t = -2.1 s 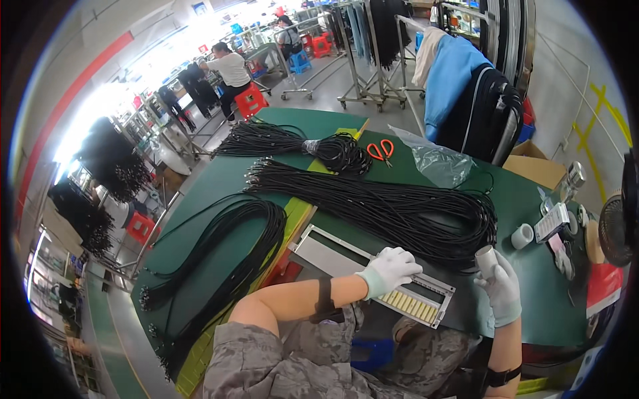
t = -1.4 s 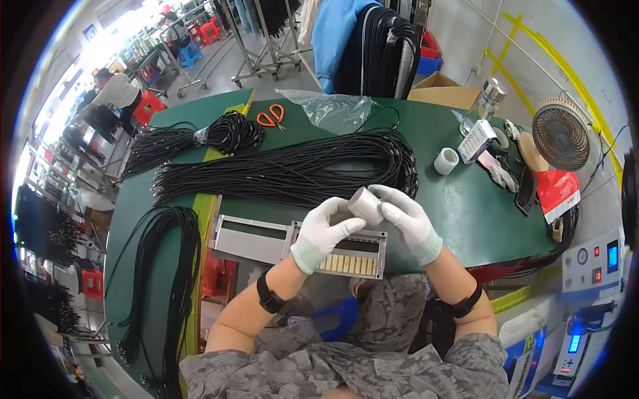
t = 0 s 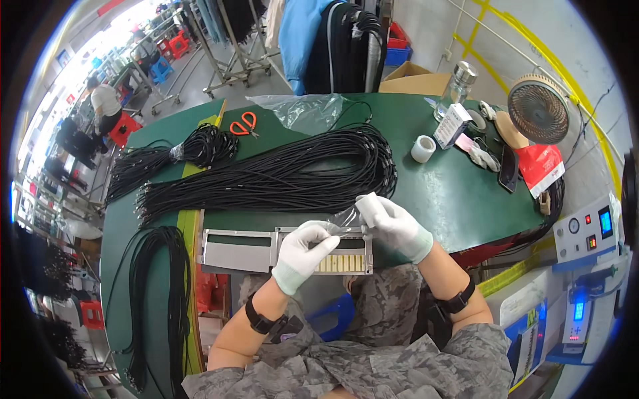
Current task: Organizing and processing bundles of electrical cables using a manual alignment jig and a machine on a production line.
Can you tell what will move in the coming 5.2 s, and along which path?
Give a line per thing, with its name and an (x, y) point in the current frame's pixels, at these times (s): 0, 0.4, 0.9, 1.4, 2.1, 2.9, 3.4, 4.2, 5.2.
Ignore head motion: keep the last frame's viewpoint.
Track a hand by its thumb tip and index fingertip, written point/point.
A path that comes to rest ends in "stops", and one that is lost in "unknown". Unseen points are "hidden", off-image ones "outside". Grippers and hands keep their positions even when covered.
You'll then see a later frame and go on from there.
roll of clear wrapping film: (370, 209) (368, 222) (386, 272) hidden hidden (360, 272) (384, 172) (337, 144) (356, 157)
folded bundle of black cables: (272, 180) (272, 180) (272, 180) (272, 180) (272, 180) (272, 180) (272, 180) (260, 186) (256, 167)
left hand: (333, 241)/(330, 246) (329, 246)/(329, 233) (352, 275)/(361, 267) (417, 299)/(422, 287) (409, 323)/(417, 309) (316, 303)/(316, 300) (325, 214)/(328, 215) (324, 184)/(331, 186) (359, 169)/(364, 169)
right hand: (377, 212)/(362, 203) (363, 243)/(356, 219) (381, 293)/(376, 274) (427, 321)/(435, 301) (440, 338)/(441, 310) (353, 294)/(349, 264) (371, 195)/(379, 170) (337, 155)/(344, 142) (355, 156)/(358, 160)

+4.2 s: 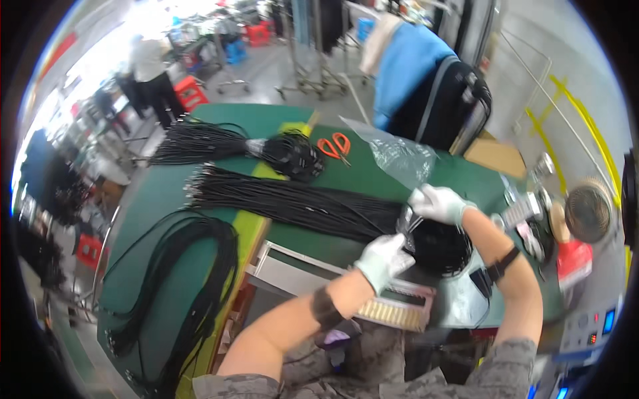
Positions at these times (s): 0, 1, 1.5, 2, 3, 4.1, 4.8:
roll of clear wrapping film: (419, 199) (431, 215) (433, 219) hidden hidden (426, 218) (431, 209)
folded bundle of black cables: (324, 209) (325, 186) (326, 187) (311, 184) (326, 178) (323, 182) (324, 185)
left hand: (399, 234)/(401, 237) (429, 227)/(432, 228) (424, 228)/(429, 229) (425, 236)/(431, 232) (420, 177)/(424, 178) (409, 209)/(412, 209) (413, 211)/(414, 211)
right hand: (415, 209)/(422, 197) (430, 214)/(431, 218) (427, 208)/(427, 218) (432, 213)/(434, 223) (415, 237)/(410, 246) (428, 214)/(433, 224) (428, 221)/(433, 204)

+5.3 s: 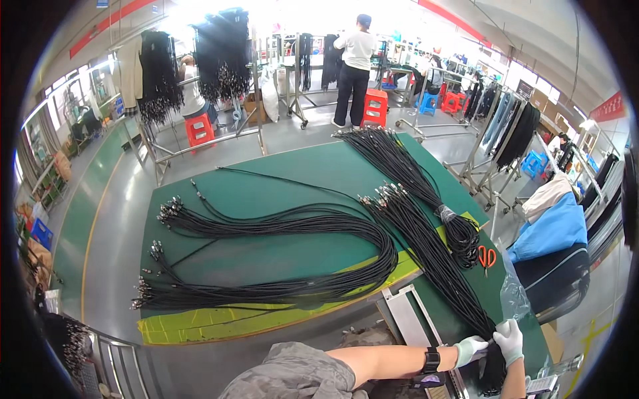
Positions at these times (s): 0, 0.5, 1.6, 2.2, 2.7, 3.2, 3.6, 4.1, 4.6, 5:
roll of clear wrapping film: (503, 328) (515, 331) (486, 354) (483, 343) (504, 329) (499, 327) hidden hidden hidden hidden
folded bundle of black cables: (446, 271) (452, 275) (441, 278) (439, 279) (438, 280) (438, 277) (437, 280) (425, 273) (444, 279) (443, 285)
left hand: (489, 342)/(488, 342) (494, 342)/(495, 344) (494, 334)/(500, 344) (485, 320)/(495, 335) (488, 327)/(492, 333) (486, 352)/(493, 344) (481, 356)/(476, 355) (478, 344)/(472, 350) outside (438, 339)/(439, 344)
right hand: (496, 335)/(505, 326) (506, 335)/(514, 325) (476, 360)/(497, 336) (478, 354)/(492, 336) (505, 323)/(509, 321) (493, 324)/(496, 324) (481, 336)/(496, 324) (472, 327)/(485, 317) (478, 336)/(493, 325) (479, 328)/(491, 310)

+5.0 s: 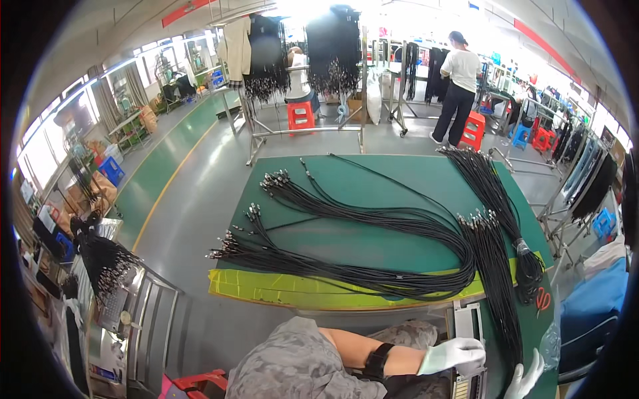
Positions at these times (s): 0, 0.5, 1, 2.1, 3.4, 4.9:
folded bundle of black cables: (499, 294) (499, 294) (499, 294) (505, 334) (490, 209) (490, 209)
hinged metal alignment jig: (469, 367) (469, 367) (469, 367) (469, 367) (469, 367) (477, 356)
left hand: (482, 357)/(479, 363) (459, 352)/(465, 353) (443, 347)/(450, 349) (469, 324)/(490, 329) (428, 353)/(445, 342) (461, 344)/(479, 319)
right hand: (514, 361)/(530, 348) (446, 375)/(471, 355) unknown

